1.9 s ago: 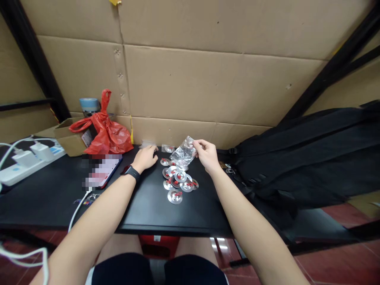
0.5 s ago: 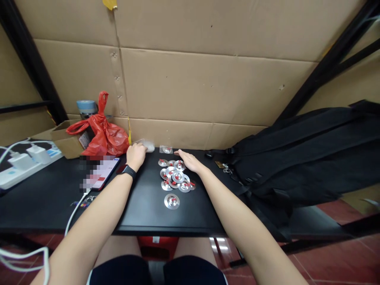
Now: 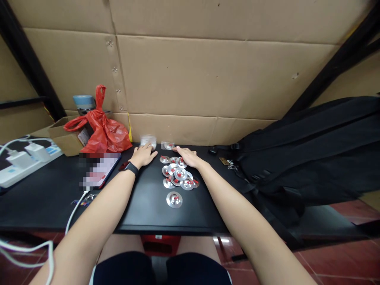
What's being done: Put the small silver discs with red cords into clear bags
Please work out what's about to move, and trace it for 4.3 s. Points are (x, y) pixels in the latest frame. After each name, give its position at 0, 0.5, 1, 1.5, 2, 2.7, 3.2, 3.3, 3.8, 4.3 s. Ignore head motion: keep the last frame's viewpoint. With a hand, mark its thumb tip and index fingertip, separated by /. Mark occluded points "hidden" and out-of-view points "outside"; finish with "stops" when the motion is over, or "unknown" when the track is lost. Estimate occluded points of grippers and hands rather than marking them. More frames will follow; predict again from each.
small clear plastic bag: (167, 146) (167, 146) (167, 146) (179, 148) (187, 149) (190, 143) (180, 154) (181, 155) (183, 148) (184, 141)
left hand: (171, 152)/(168, 149) (171, 152)/(168, 149) (169, 151)/(167, 148) (166, 146)/(166, 142) (167, 151)/(170, 145) (173, 154)/(175, 150) (173, 155)/(175, 152) (173, 155)/(175, 152) (173, 154)/(177, 148) (190, 155)/(200, 147)
right hand: (190, 146)/(185, 149) (191, 145)/(184, 148) (189, 147)/(185, 148) (196, 149)/(193, 147) (202, 155)/(200, 150) (208, 139)/(205, 140) (197, 145)/(192, 151) (197, 144)/(191, 149) (207, 136)/(201, 141) (208, 134)/(201, 139)

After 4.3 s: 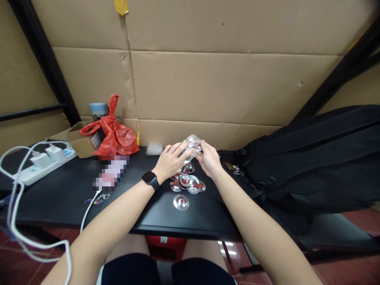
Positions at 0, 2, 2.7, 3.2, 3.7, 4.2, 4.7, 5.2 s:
small clear plastic bag: (192, 146) (158, 143) (154, 148) stops
small silver disc: hidden (170, 162) (170, 162) (169, 161) (177, 156) (181, 151) (180, 150) (187, 151)
short red cord: hidden (170, 161) (170, 161) (169, 160) (175, 156) (184, 150) stops
left hand: (196, 159)/(206, 151) (175, 152)/(175, 153) (176, 155)/(181, 150) (182, 159)/(186, 157) (187, 154)/(190, 151) (184, 149)/(186, 144) (192, 154)/(190, 147) (186, 153)/(184, 147)

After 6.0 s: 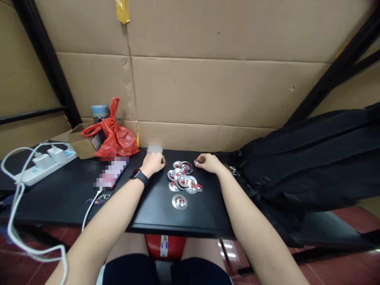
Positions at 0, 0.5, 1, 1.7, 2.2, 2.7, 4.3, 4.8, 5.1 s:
small silver disc: (186, 167) (186, 167) (181, 159) (197, 162) (195, 162) hidden (199, 163) hidden hidden
small silver disc: hidden hidden hidden (185, 166) (185, 166) (185, 165) (195, 156) (188, 153) (178, 159)
short red cord: hidden hidden hidden (185, 166) (185, 166) hidden (195, 155) (189, 152) (185, 153)
left hand: (178, 164)/(178, 163) (188, 157)/(190, 159) (194, 163)/(196, 163) (163, 161)/(162, 155) (139, 169)/(140, 151) unknown
right hand: (209, 164)/(210, 161) (198, 163)/(199, 164) (198, 160)/(196, 160) (211, 157)/(210, 161) (210, 156)/(209, 158) (199, 165)/(195, 162) (208, 152)/(206, 152) (201, 150)/(202, 149) (191, 153)/(193, 154)

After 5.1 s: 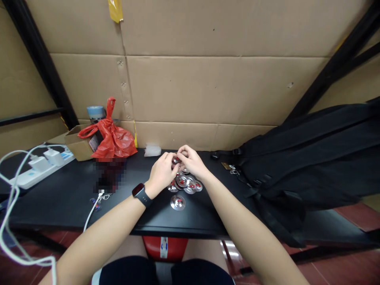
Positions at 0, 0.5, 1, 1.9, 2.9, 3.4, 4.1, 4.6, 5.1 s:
small silver disc: (176, 159) (175, 156) (194, 155) hidden hidden hidden hidden hidden hidden
short red cord: (183, 154) (173, 156) (161, 160) hidden hidden hidden hidden hidden hidden
small silver disc: hidden hidden (181, 165) (180, 162) (173, 159) (173, 157) (196, 161) hidden hidden
short red cord: hidden hidden hidden hidden hidden (176, 159) (163, 162) hidden hidden
small silver disc: hidden hidden hidden hidden hidden hidden (180, 164) (178, 163) (172, 157)
left hand: (191, 164)/(192, 159) (189, 160)/(189, 160) (173, 162)/(174, 161) (175, 164)/(182, 157) (182, 162)/(184, 161) (182, 159)/(185, 160) (173, 161)/(172, 163) (177, 162)/(178, 164) (186, 161)/(185, 159)
right hand: (189, 154)/(191, 154) (189, 157)/(190, 153) (206, 158)/(207, 153) (190, 163)/(191, 163) (187, 157)/(190, 159) (182, 162)/(188, 157) (208, 164)/(208, 160) (193, 167)/(191, 161) (187, 156)/(188, 158)

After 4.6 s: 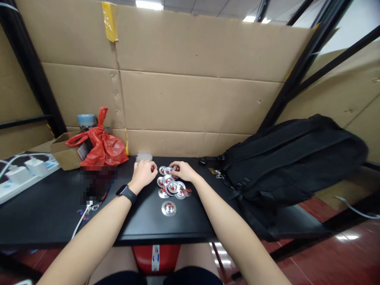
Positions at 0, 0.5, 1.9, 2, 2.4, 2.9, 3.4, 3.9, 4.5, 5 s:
small silver disc: (169, 170) (164, 164) (186, 167) hidden hidden hidden hidden hidden hidden hidden
small silver disc: (163, 170) hidden (162, 169) (163, 169) (164, 163) (168, 165) (169, 166) (169, 164) (172, 163) (187, 167)
left hand: (169, 169)/(170, 171) (177, 168)/(177, 166) (174, 170)/(178, 172) (175, 169)/(175, 173) (176, 163)/(177, 165) (179, 166)/(180, 166) (182, 173)/(182, 170) (181, 169)/(180, 168) (179, 166)/(179, 166) (169, 166)/(170, 170)
right hand: (184, 173)/(182, 168) (178, 163)/(179, 165) (197, 167)/(196, 166) (196, 166)/(195, 164) (180, 168)/(179, 158) (179, 169)/(180, 161) (181, 170)/(181, 162) (182, 166)/(183, 160) (186, 162)/(186, 157) (200, 164)/(200, 163)

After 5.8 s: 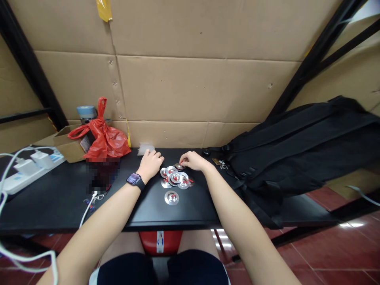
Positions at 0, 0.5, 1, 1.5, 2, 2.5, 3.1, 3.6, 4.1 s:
small silver disc: (179, 166) (171, 156) (180, 154) (189, 158) hidden hidden hidden hidden hidden
short red cord: (180, 165) (171, 156) (165, 154) (157, 161) hidden hidden hidden hidden hidden
small silver disc: hidden hidden (177, 166) (177, 166) (177, 166) (169, 159) (168, 157) (189, 155) hidden
short red cord: hidden hidden (177, 166) (177, 166) (173, 163) (168, 159) (166, 157) (156, 160) (157, 161)
left hand: (172, 160)/(176, 163) (182, 158)/(183, 157) (175, 156)/(175, 156) (168, 159)/(169, 160) (173, 160)/(175, 160) (181, 160)/(184, 158) (179, 158)/(179, 159) (169, 159)/(168, 161) (171, 161)/(172, 160)
right hand: (195, 164)/(194, 165) (183, 156)/(185, 156) (189, 155)/(193, 151) (201, 161)/(202, 157) (192, 166)/(190, 162) (183, 156)/(185, 158) (179, 159)/(180, 153) (199, 158)/(203, 153) (196, 160)/(195, 156)

